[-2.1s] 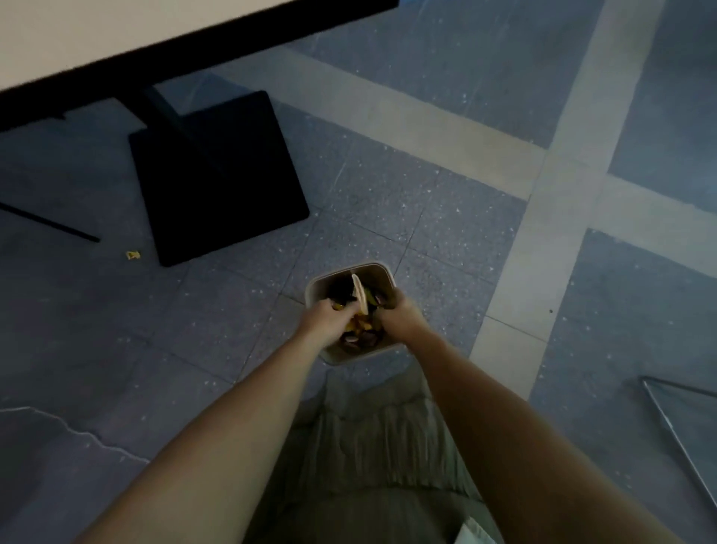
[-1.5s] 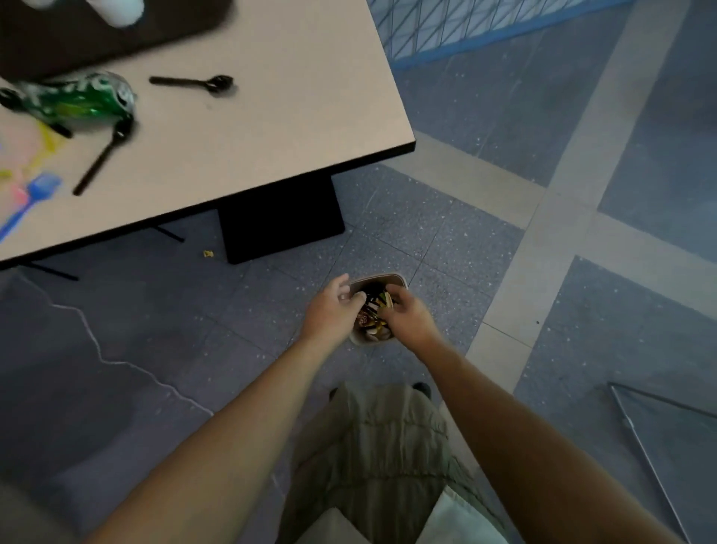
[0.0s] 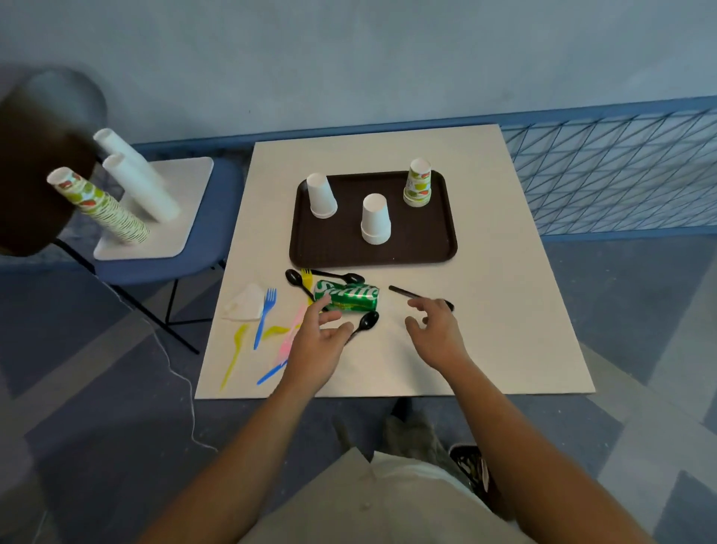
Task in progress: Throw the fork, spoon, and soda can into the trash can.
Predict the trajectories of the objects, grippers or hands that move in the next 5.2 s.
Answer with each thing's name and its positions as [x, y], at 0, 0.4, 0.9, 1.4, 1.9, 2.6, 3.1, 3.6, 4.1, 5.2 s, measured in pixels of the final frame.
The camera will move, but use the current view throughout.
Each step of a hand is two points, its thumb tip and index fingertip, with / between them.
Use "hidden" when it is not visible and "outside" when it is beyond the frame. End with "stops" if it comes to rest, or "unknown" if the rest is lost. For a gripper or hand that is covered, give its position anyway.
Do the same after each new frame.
green Sprite can: [347, 296] [347, 296] [347, 296] [347, 296] [347, 296] [347, 296] [347, 296] [333, 292] [323, 285] [244, 269]
black plastic spoon: [419, 297] [412, 295] [400, 280] [338, 292] [301, 283] [284, 287] [264, 286] [255, 279] [249, 266] [223, 257]
black plastic spoon: [358, 329] [358, 329] [358, 329] [358, 329] [343, 342] [284, 317] [268, 284] [259, 278] [251, 266] [229, 255]
black plastic spoon: [339, 276] [339, 276] [339, 276] [339, 276] [339, 276] [339, 276] [339, 276] [339, 276] hidden [324, 274]
left hand: [348, 321]/[331, 295] [349, 287]/[337, 270] [343, 271]/[336, 256] [342, 288]/[340, 292] [283, 297]/[299, 299] [266, 279]/[274, 313] [248, 277]/[260, 306] [253, 289]/[248, 301] [261, 276]/[244, 288] [247, 266]/[237, 273]
right hand: [411, 321]/[411, 306] [419, 300]/[425, 294] [411, 284]/[414, 281] [348, 286]/[344, 277] [354, 335]/[347, 332] [306, 322]/[288, 313] [287, 286]/[284, 276] [341, 308]/[339, 282] [320, 281]/[328, 273] [332, 277]/[333, 272]

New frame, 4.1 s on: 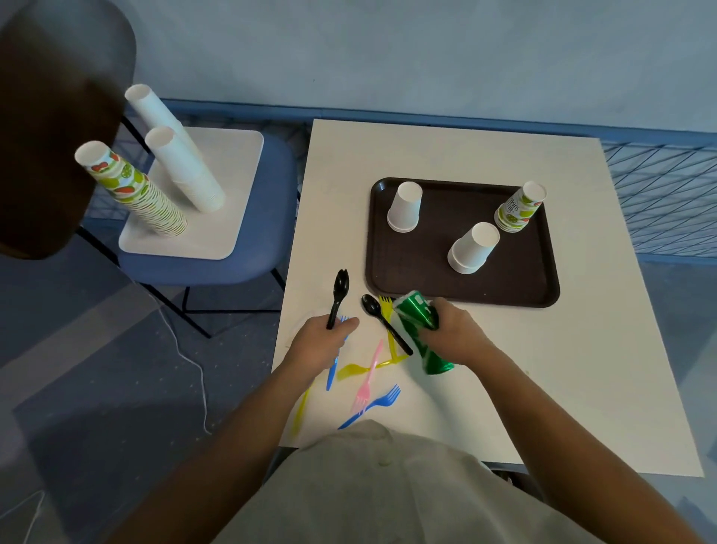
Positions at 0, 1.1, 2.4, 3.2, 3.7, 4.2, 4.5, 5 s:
green Sprite can: [423, 332] [341, 311] [348, 320] [338, 328] [347, 329] [347, 334] [357, 341] [421, 398]
black plastic spoon: [337, 301] [308, 287] [317, 291] [308, 300] [317, 300] [316, 304] [326, 312] [387, 360]
black plastic spoon: [339, 301] [314, 285] [323, 290] [314, 298] [323, 298] [322, 302] [333, 309] [396, 360]
black plastic spoon: hidden [407, 305] [405, 309] [398, 320] [406, 319] [418, 318] [426, 322] [481, 359]
black plastic spoon: [385, 322] [385, 322] [385, 322] [392, 322] [402, 321] [415, 321] [424, 324] [486, 366]
yellow plastic fork: [390, 326] [390, 326] [390, 326] [399, 323] [406, 316] [415, 318] [421, 318] [483, 350]
left hand: [356, 318]/[338, 334] [341, 305]/[331, 314] [347, 314]/[340, 324] [338, 324]/[333, 332] [348, 325]/[338, 334] [346, 326]/[337, 337] [357, 335]/[348, 343] [420, 385]/[411, 393]
right hand: [421, 328]/[427, 316] [423, 315]/[420, 306] [407, 321]/[415, 311] [411, 335]/[412, 330] [420, 332]/[421, 328] [425, 331]/[431, 327] [431, 335]/[438, 335] [481, 370]/[478, 376]

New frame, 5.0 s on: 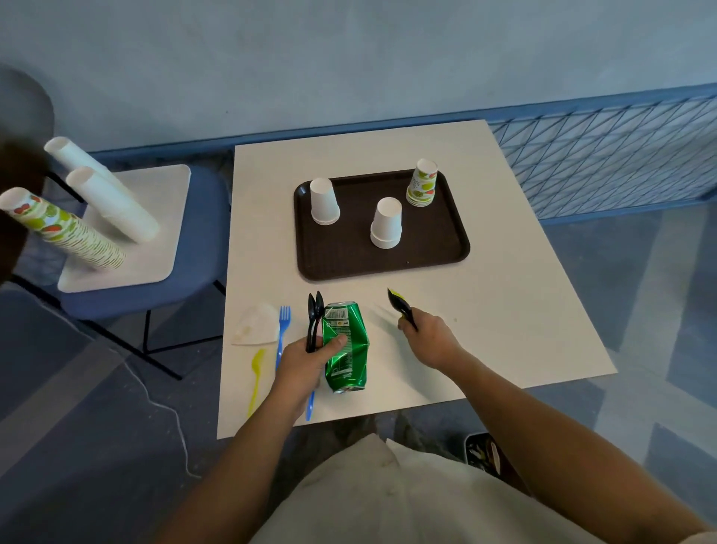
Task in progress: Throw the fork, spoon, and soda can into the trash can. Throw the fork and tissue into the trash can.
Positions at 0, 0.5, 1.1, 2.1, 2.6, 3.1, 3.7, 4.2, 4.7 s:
green Sprite can: [345, 347] [403, 406] [411, 437] [562, 499] [517, 482] [488, 467] stops
black plastic spoon: [311, 322] [395, 408] [406, 456] [642, 532] [552, 474] [512, 460] hidden hidden hidden
black plastic spoon: [318, 320] [402, 404] [415, 451] [649, 528] [558, 474] [516, 459] hidden hidden hidden
black plastic spoon: [407, 312] [506, 382] [522, 453] outside [593, 492] [533, 467] hidden hidden hidden
black plastic spoon: [404, 313] [504, 385] [520, 458] outside [593, 494] [533, 468] hidden hidden hidden
yellow plastic fork: [400, 299] [494, 381] [509, 456] outside [586, 491] [527, 466] hidden hidden hidden
left hand: [344, 336]/[339, 347] [440, 432]/[422, 443] [452, 488]/[441, 484] outside [567, 501]/[561, 513] [532, 478]/[509, 479] [562, 497]/[531, 466] outside/[610, 496] outside
right hand: [404, 319]/[406, 327] [493, 395]/[496, 402] [509, 467]/[507, 476] outside [595, 510]/[590, 519] [530, 480]/[527, 473] [573, 489]/[563, 469] [656, 537]/[637, 501] outside/[686, 537]

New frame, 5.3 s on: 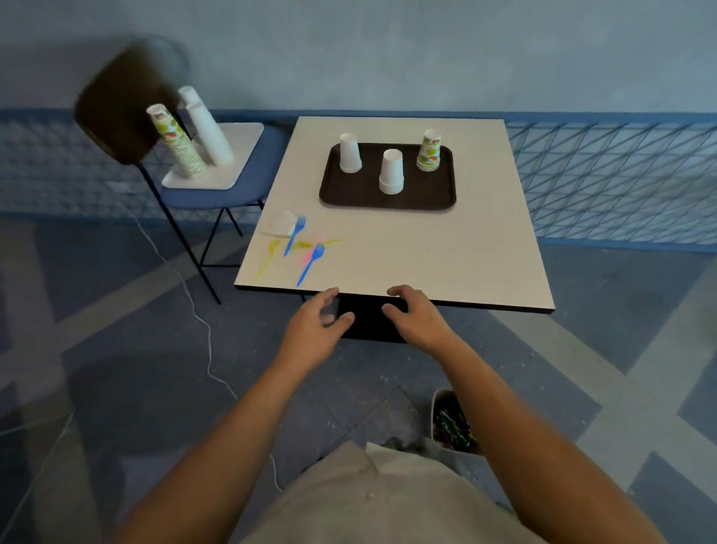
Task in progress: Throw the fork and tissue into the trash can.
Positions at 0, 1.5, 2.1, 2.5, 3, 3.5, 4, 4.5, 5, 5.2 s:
yellow plastic fork: [268, 257] [268, 257] [274, 249] [268, 233] [263, 215] [252, 210] [262, 215] [266, 206] [252, 200] [247, 201]
blue plastic fork: [310, 264] [324, 254] [328, 239] [292, 229] [275, 216] [267, 214] [272, 219] [273, 206] [259, 201] [254, 201]
pink plastic fork: [306, 254] [306, 254] [306, 254] [306, 254] [306, 254] [310, 235] [318, 233] [280, 226] [265, 229] [260, 228]
left hand: [350, 312]/[336, 287] [270, 227]/[269, 222] [269, 259]/[267, 253] [263, 239]/[267, 245] [268, 216]/[276, 229] [258, 212]/[257, 222] [268, 216]/[267, 228] [274, 208]/[273, 216] [265, 203]/[266, 213] [259, 201]/[258, 215]
right hand: [385, 306]/[389, 293] [313, 264]/[317, 267] [323, 254]/[323, 247] [287, 235]/[290, 228] [267, 229]/[268, 225] [300, 231]/[309, 229] [317, 226]/[319, 233] [275, 208]/[271, 203] [281, 218]/[276, 210] [315, 239]/[312, 230]

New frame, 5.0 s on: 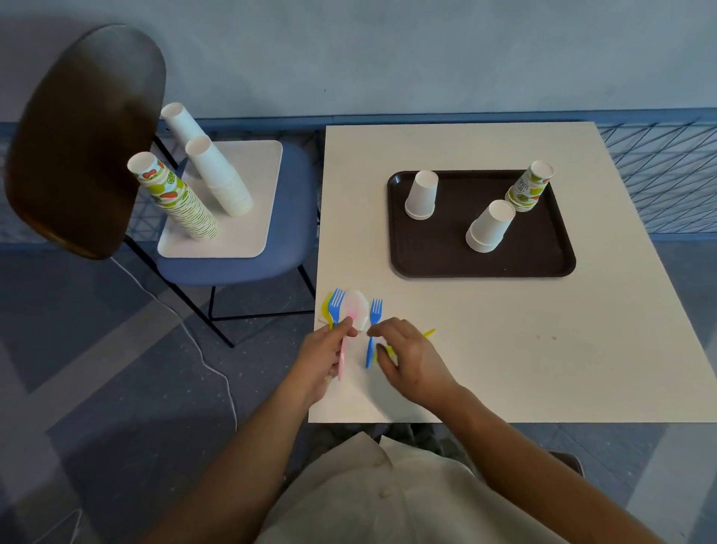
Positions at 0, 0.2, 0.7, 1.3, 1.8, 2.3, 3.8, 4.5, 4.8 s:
yellow plastic fork: [327, 313] [320, 315] [315, 314] [314, 313] [302, 311] [289, 312] [559, 485] [666, 465] [689, 486]
yellow plastic fork: [401, 347] [401, 347] [409, 350] [379, 316] [393, 299] [353, 286] outside outside outside
blue plastic fork: [335, 311] [328, 312] [323, 311] [322, 310] [311, 309] [299, 309] [553, 472] [658, 462] [678, 480]
blue plastic fork: [373, 331] [373, 331] [373, 331] [370, 330] [394, 305] hidden outside outside outside
pink plastic fork: [344, 342] [335, 342] [335, 319] [336, 316] [322, 314] [312, 309] [585, 499] [686, 486] [709, 500]
stained white tissue: [353, 308] [353, 308] [353, 308] [353, 308] [353, 308] [338, 314] [636, 531] [692, 502] [708, 509]
left hand: [350, 320]/[355, 336] [342, 319]/[345, 342] [333, 319]/[333, 340] [331, 318]/[329, 341] [320, 317]/[319, 341] [305, 318]/[301, 343] [556, 490]/[552, 523] [647, 474]/[652, 503] [671, 507]/[676, 520]
right hand: [383, 347]/[372, 334] [412, 346]/[401, 327] [441, 357]/[434, 355] [366, 337]/[385, 336] [402, 319]/[402, 322] [344, 315]/[365, 307] outside outside outside

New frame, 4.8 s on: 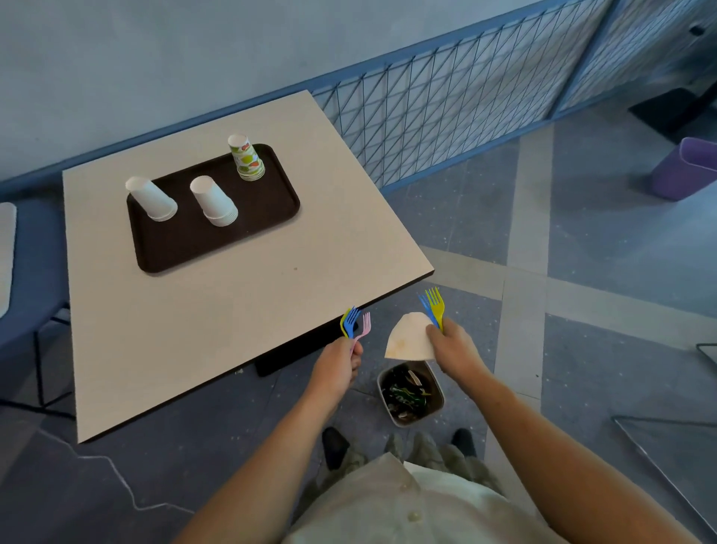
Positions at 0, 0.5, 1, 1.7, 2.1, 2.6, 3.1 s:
yellow plastic fork: [344, 326] [410, 364] [416, 386] hidden hidden hidden hidden
yellow plastic fork: [438, 310] [473, 325] [441, 354] [415, 383] hidden hidden hidden
blue plastic fork: [350, 326] [413, 356] [411, 387] hidden hidden hidden hidden
blue plastic fork: [431, 313] [472, 332] [441, 359] hidden hidden hidden hidden
pink plastic fork: [363, 330] [426, 364] [412, 374] [401, 383] hidden hidden hidden
stained white tissue: [410, 339] [451, 358] [430, 384] [407, 391] stops
left hand: [351, 349]/[355, 356] [415, 373]/[429, 383] [414, 402]/[418, 410] [410, 387]/[397, 387] [408, 370]/[395, 361] [392, 367]/[374, 350] [298, 397]/[280, 378]
right hand: [433, 328]/[430, 338] [475, 339]/[472, 343] [447, 369]/[445, 364] [425, 388]/[425, 375] [428, 373]/[423, 355] [427, 363]/[420, 325] [344, 373]/[339, 331]

